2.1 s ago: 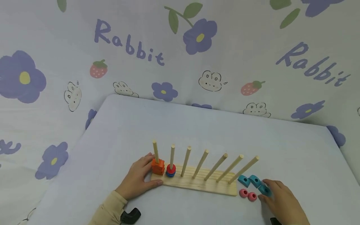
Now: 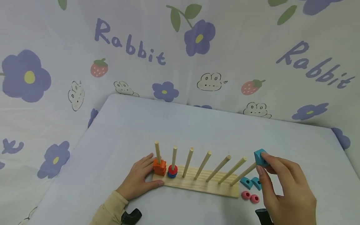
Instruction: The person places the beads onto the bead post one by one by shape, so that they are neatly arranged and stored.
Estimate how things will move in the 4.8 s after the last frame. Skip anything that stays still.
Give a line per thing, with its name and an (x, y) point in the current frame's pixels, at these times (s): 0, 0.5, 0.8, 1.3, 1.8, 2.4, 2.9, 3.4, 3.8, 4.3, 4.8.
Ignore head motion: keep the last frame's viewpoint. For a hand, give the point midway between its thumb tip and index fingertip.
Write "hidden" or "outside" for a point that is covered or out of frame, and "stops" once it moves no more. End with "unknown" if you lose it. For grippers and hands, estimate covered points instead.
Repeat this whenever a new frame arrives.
teal half-round bead: (261, 158) (213, 154) (193, 149) (187, 152) (187, 158) hidden hidden hidden (182, 176) stops
right hand: (257, 155) (216, 156) (196, 151) (188, 149) (186, 158) (185, 169) (184, 171) (183, 172) (196, 181) (244, 182) (250, 180)

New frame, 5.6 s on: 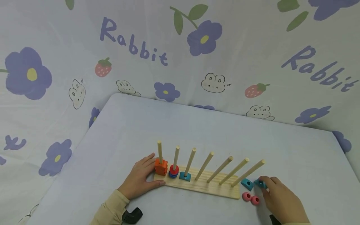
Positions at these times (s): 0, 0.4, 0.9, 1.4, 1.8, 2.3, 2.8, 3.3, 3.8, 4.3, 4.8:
teal half-round bead: (260, 184) (273, 172) (268, 152) (208, 152) (192, 150) (192, 152) (187, 166) (185, 172) stops
right hand: (256, 180) (268, 169) (266, 154) (213, 153) (198, 150) (192, 154) (188, 164) (186, 171) (185, 172) (230, 177) (249, 180)

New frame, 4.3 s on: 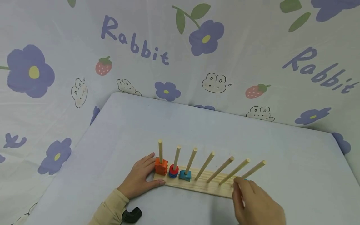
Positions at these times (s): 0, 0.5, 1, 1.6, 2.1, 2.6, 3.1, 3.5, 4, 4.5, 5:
teal half-round bead: (248, 185) (248, 185) (247, 184) (266, 165) (254, 152) (203, 148) (191, 151) (192, 155) (187, 171) stops
right hand: (231, 177) (249, 180) (245, 179) (264, 161) (256, 149) (208, 148) (195, 150) (194, 156) (191, 168) (190, 170) (220, 183)

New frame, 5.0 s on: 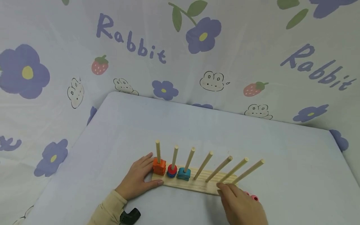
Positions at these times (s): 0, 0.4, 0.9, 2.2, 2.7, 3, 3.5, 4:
pink round bead: (255, 198) (255, 198) (254, 199) (230, 164) (211, 153) (207, 157) (199, 171) hidden
right hand: (218, 182) (244, 185) (249, 192) (227, 159) (210, 150) (206, 153) (200, 169) (194, 176)

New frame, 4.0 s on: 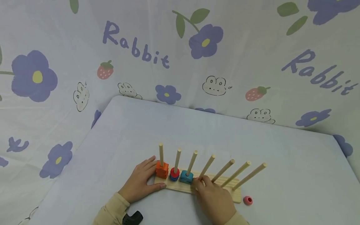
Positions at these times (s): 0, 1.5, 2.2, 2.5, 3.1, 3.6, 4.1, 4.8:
pink round bead: (247, 200) (247, 199) (249, 200) (268, 181) (268, 161) (235, 156) (215, 155) (205, 168)
right hand: (196, 180) (242, 195) (244, 192) (259, 177) (259, 157) (232, 155) (214, 155) (205, 168)

